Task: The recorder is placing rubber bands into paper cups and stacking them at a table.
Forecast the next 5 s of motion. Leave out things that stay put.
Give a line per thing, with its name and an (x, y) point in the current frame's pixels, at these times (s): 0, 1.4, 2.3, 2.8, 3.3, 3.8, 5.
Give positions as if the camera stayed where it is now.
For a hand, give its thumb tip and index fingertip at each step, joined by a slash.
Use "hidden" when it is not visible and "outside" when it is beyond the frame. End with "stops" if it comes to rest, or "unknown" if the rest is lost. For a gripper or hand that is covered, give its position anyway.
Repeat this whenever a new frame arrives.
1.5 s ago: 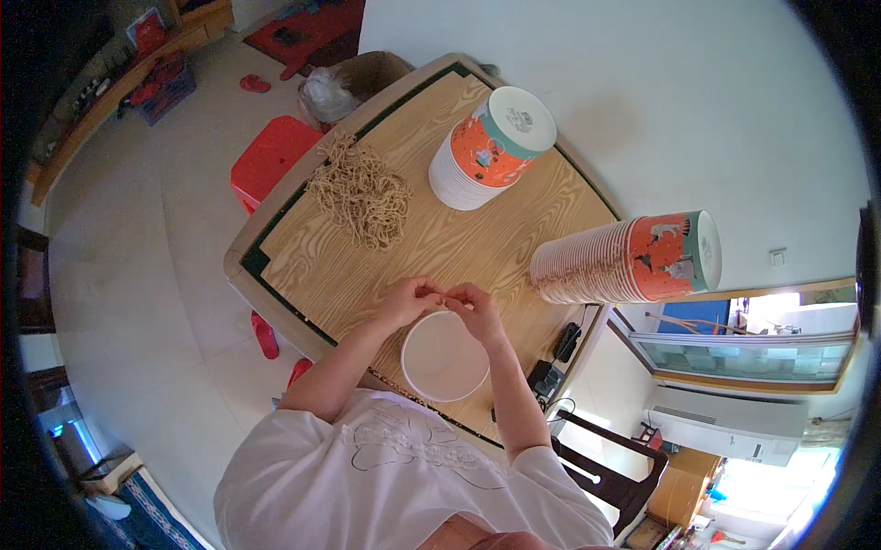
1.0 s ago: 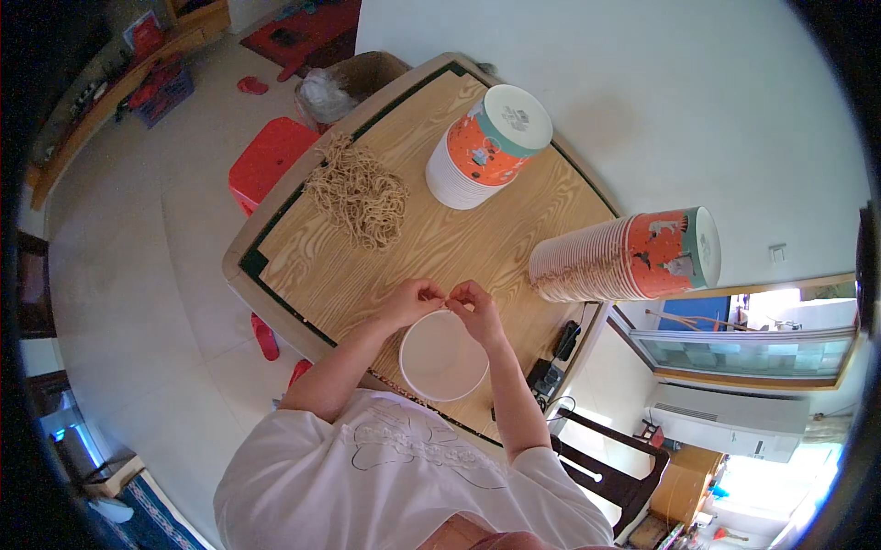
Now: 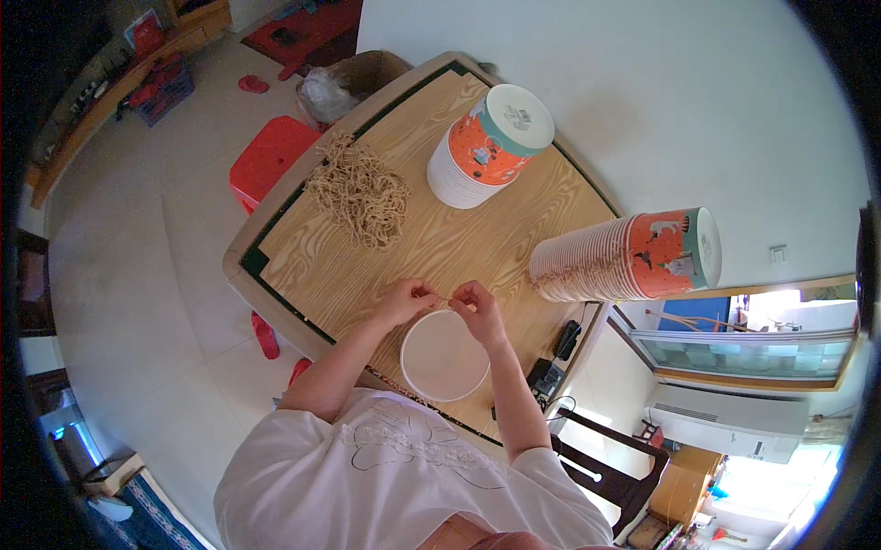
orange paper bucket with white interior: (445, 356) (431, 366) (441, 343) (448, 324) (426, 320) stops
short piece of tan twine: (445, 301) (438, 313) (408, 292) (428, 275) (416, 292) (391, 302) (417, 306)
left hand: (436, 300)/(435, 298) (438, 310)/(437, 307) (406, 281)/(411, 279) (404, 271)/(421, 267) (413, 287)/(431, 269) (383, 300)/(389, 296) (420, 303)/(427, 300)
right hand: (454, 302)/(458, 297) (449, 319)/(446, 316) (480, 314)/(482, 306) (491, 327)/(487, 319) (461, 319)/(458, 309) (452, 357)/(456, 355) (451, 293)/(456, 285)

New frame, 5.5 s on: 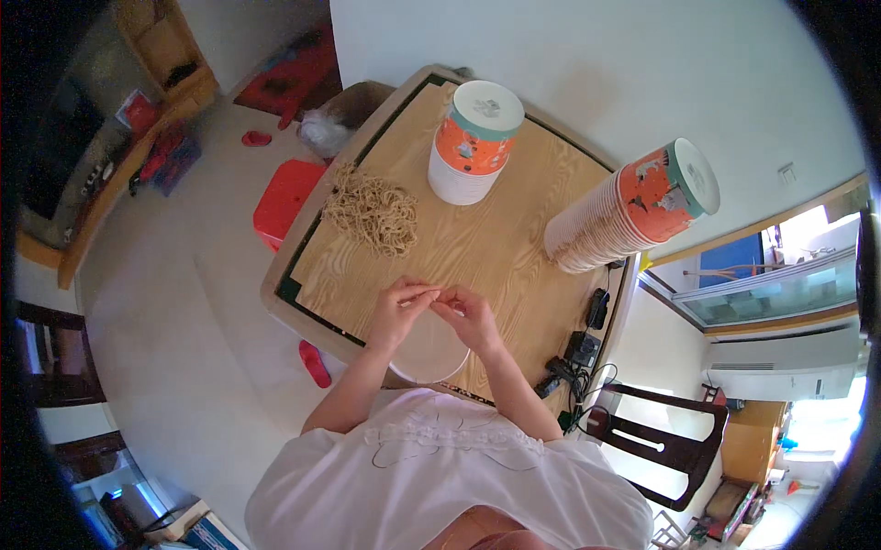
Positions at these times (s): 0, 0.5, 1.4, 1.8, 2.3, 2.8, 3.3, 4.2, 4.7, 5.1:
short piece of tan twine: (435, 293) (434, 316) (426, 339) (423, 340) (421, 347) (422, 345) (431, 318) (422, 350) stops
left hand: (431, 297)/(434, 289) (426, 314)/(427, 294) (433, 309)/(435, 314) (423, 307)/(426, 312) (421, 305)/(423, 310) (432, 314)/(437, 315) (440, 313)/(441, 311) (428, 305)/(430, 307) stops

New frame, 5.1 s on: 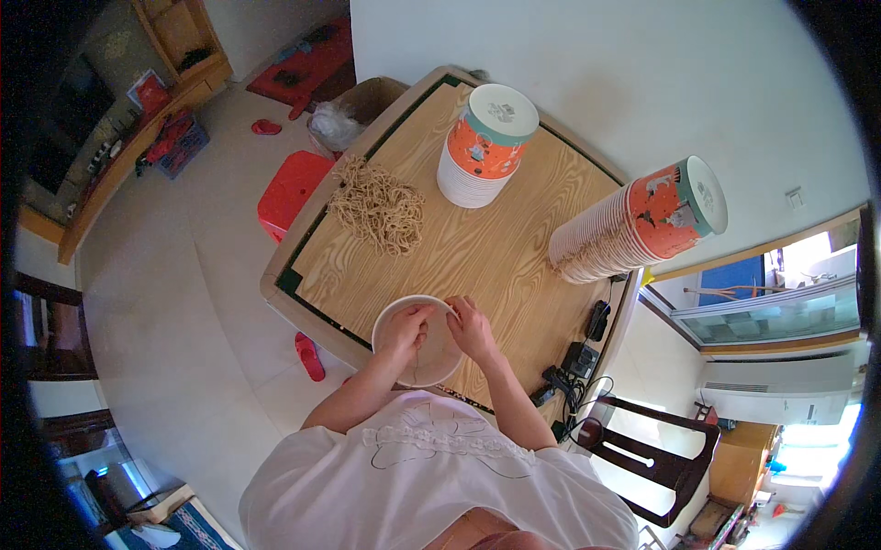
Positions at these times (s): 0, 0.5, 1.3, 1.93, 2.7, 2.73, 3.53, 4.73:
orange paper bucket with white interior: (417, 341) (416, 340) (413, 339) (416, 335) (457, 362) stops
short piece of tan twine: (417, 352) (418, 353) (417, 346) (438, 290) (457, 296) (452, 302) (449, 306) (438, 307)
left hand: (429, 307)/(429, 312) (429, 306)/(428, 311) (430, 304)/(429, 309) (424, 301)/(425, 288) (454, 306)/(453, 306) (453, 307)/(451, 307) (451, 311)/(445, 309) (436, 320)/(444, 315)

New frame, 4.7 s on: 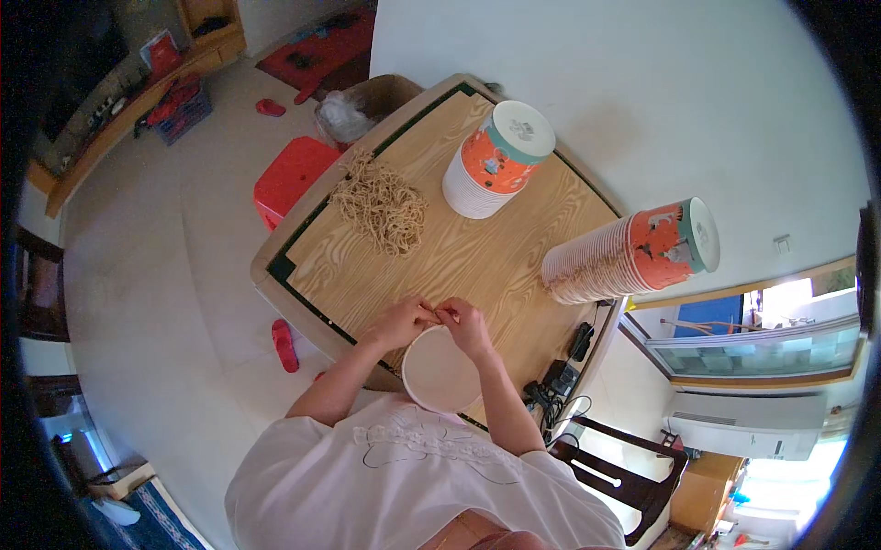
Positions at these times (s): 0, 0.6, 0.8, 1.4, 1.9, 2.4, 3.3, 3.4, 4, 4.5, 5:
short piece of tan twine: (432, 312) (436, 314) (438, 317) (432, 318) (433, 319) (446, 348) (446, 349) (446, 349) (446, 346) (445, 348) (440, 327)
left hand: (428, 325)/(436, 321) (437, 322)/(436, 321) (437, 314)/(436, 319) stops

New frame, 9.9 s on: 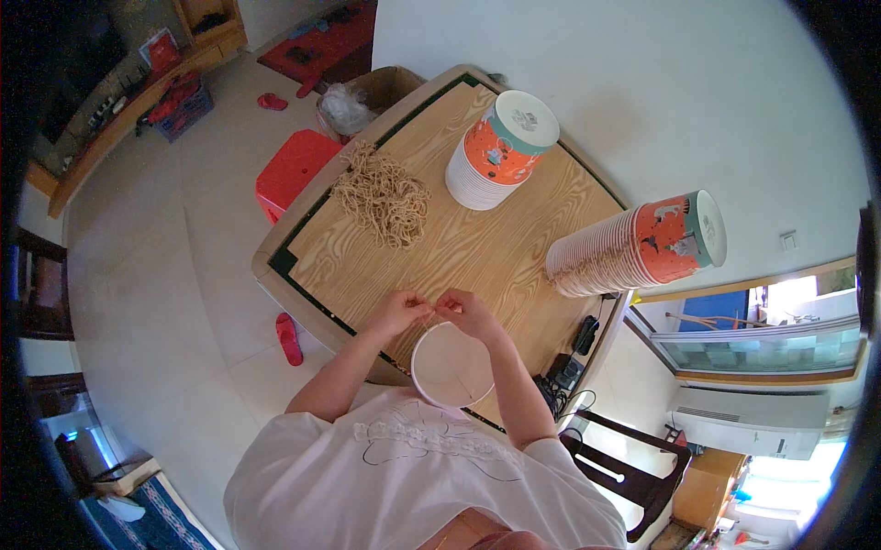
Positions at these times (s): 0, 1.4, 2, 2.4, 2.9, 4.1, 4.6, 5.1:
orange paper bucket with white interior: (453, 364) (461, 370) (461, 371) (461, 372) (462, 372) (464, 368) (453, 359) (461, 318)
short piece of tan twine: (434, 311) (433, 325) (433, 327) (435, 327) (437, 326) (444, 327) (474, 388) (479, 361)
left hand: (431, 310)/(429, 309) (430, 308)/(429, 313) (434, 310)/(432, 314) (436, 309)/(433, 314) (437, 311)/(435, 314) (445, 313)/(443, 314) (422, 341)/(419, 331) (418, 311)/(421, 294)
right hand: (439, 310)/(440, 309) (439, 324)/(440, 322) (440, 325)/(440, 322) (440, 325)/(440, 321) (440, 323)/(443, 320) (442, 359)/(448, 337) (493, 335)/(495, 323) (492, 329)/(494, 307)

